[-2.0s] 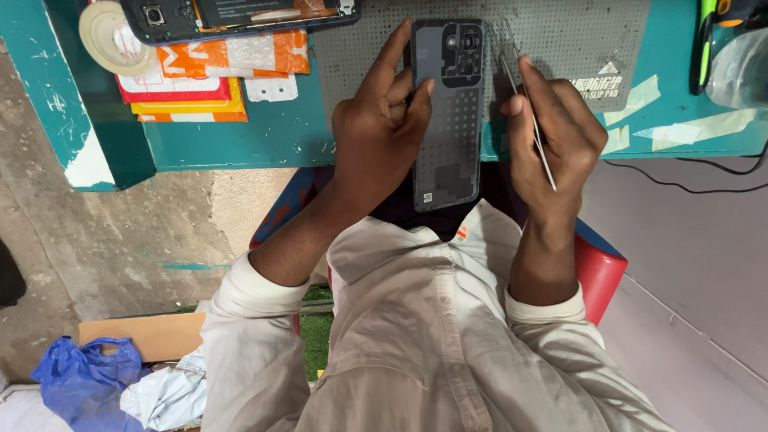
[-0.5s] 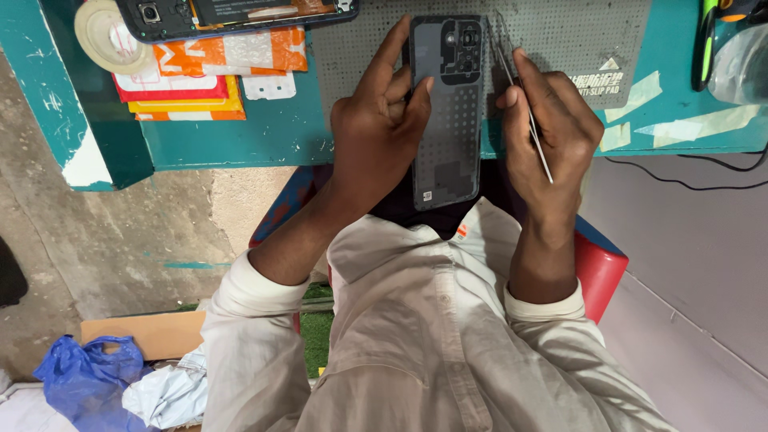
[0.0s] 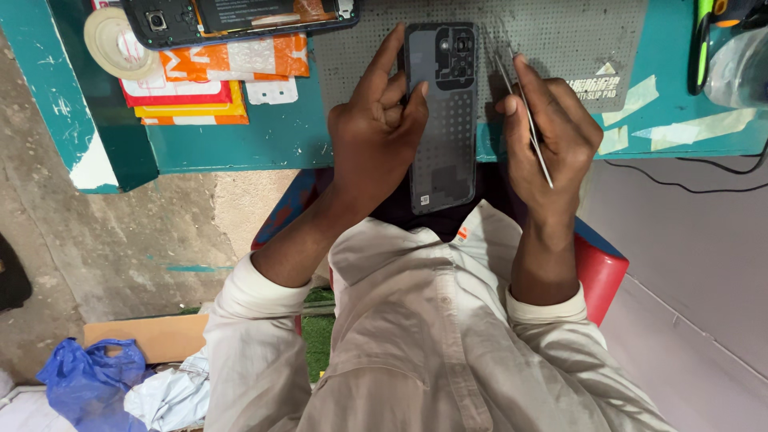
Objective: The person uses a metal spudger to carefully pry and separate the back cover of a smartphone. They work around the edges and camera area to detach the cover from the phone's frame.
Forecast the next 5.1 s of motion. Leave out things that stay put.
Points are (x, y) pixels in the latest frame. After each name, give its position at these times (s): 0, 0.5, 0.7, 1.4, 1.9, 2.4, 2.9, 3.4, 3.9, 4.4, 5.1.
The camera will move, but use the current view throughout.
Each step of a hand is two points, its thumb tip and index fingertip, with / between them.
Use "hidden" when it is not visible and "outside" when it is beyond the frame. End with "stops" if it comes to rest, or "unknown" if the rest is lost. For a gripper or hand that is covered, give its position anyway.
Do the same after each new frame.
dark gray phone back cover: (443, 118) (447, 115) (454, 117) (448, 133) (452, 121) (453, 116) (455, 117) (459, 120) (456, 119) (461, 121) (452, 122)
thin metal spudger: (527, 108) (552, 26) outside stops
left hand: (421, 93)/(392, 30) (422, 95)/(392, 28) (427, 99)/(401, 31) (427, 84)/(413, 25) (431, 83)/(413, 21) (431, 88)/(409, 24) (435, 87)/(414, 25) (437, 92)/(416, 26) (438, 96)/(420, 26) (444, 97)/(432, 41) (446, 90)/(435, 29)
right hand: (511, 96)/(525, 60) (579, 51)/outside (523, 42)/(532, 10) (519, 5)/(540, 35) outside outside (526, 18)/(526, 38) outside/(555, 17) (517, 29)/(520, 27) (454, 63)/(470, 23) (460, 18)/(462, 31)

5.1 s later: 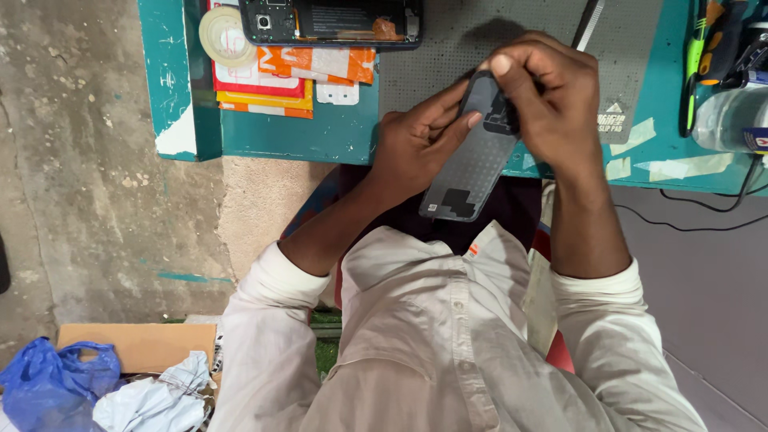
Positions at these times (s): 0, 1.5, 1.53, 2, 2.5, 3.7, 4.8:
dark gray phone back cover: (478, 145) (477, 151) (476, 151) (462, 133) (460, 97) (441, 86) (445, 91)
thin metal spudger: (590, 23) (590, 23) (590, 23) (590, 23) (587, 76) (571, 120) (533, 124)
left hand: (474, 120)/(470, 73) (475, 127)/(473, 82) (475, 125)/(473, 82) (492, 102)/(502, 66) (509, 133)/(506, 60) (501, 124)/(500, 65) (503, 125)/(498, 70)
right hand: (494, 65)/(492, 75) (483, 73)/(493, 78) (486, 74)/(494, 78) (552, 89)/(553, 69) (614, 72)/(620, 61) (555, 109)/(573, 86) (529, 106)/(532, 85)

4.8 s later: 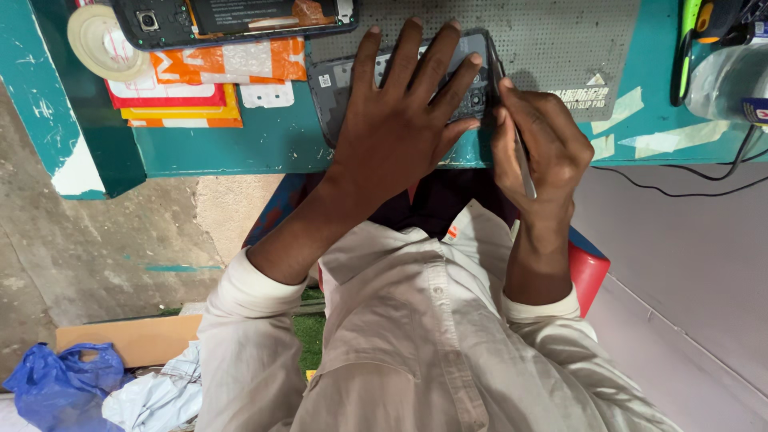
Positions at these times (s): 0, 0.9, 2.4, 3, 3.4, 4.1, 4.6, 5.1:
left hand: (476, 124)/(466, 59) (475, 125)/(467, 59) (476, 126)/(465, 58) (474, 125)/(468, 58) (476, 124)/(467, 57) (477, 124)/(473, 53) (479, 124)/(482, 54) (483, 119)/(480, 51)

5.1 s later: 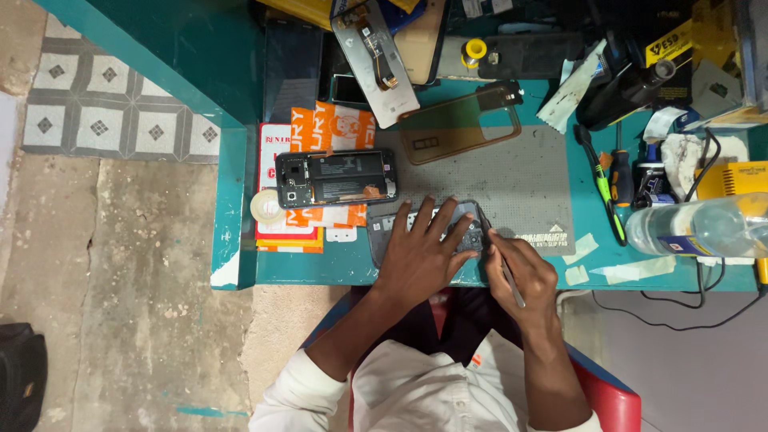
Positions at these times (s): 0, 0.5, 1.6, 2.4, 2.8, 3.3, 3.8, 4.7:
thin metal spudger: (500, 257) (501, 259) (493, 246) (498, 252) (497, 249) (498, 252) (497, 244) (504, 278)
left hand: (474, 256)/(466, 215) (470, 258)/(464, 217) (471, 254)/(464, 211) (471, 256)/(463, 212) (470, 256)/(464, 212) (470, 256)/(463, 213) (470, 256)/(462, 213) (440, 249)/(445, 241)
right hand: (493, 246)/(493, 229) (497, 250)/(495, 235) (488, 239)/(486, 223) (493, 242)/(491, 226) (492, 238)/(488, 222) (494, 242)/(491, 226) (494, 237)/(492, 222) (495, 269)/(491, 258)

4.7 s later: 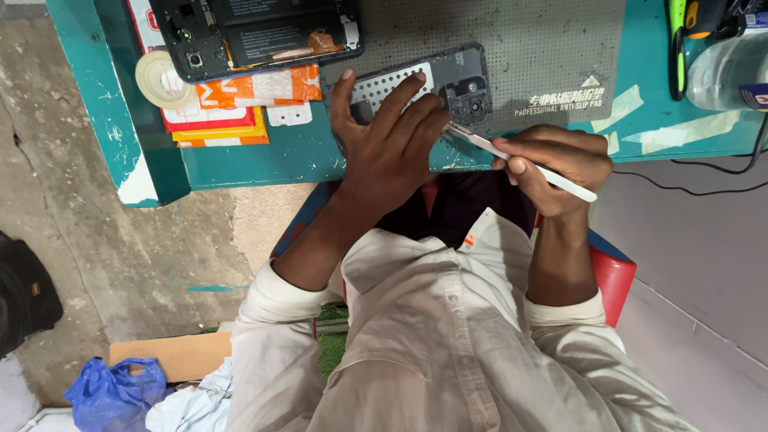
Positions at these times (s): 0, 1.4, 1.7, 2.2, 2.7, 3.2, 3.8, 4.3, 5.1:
thin metal spudger: (520, 162) (511, 127) (508, 121) (514, 128) (505, 117) (513, 126) (508, 120) (513, 125) (510, 111)
left hand: (435, 127)/(441, 115) (443, 104)/(432, 71) stops
right hand: (508, 151)/(504, 135) (501, 110)/(500, 86) (499, 106)/(497, 79) (505, 112)/(504, 88) (499, 103)/(497, 77) (505, 112)/(503, 87) (500, 105)/(499, 79) (506, 110)/(505, 85) (505, 101)/(504, 75)

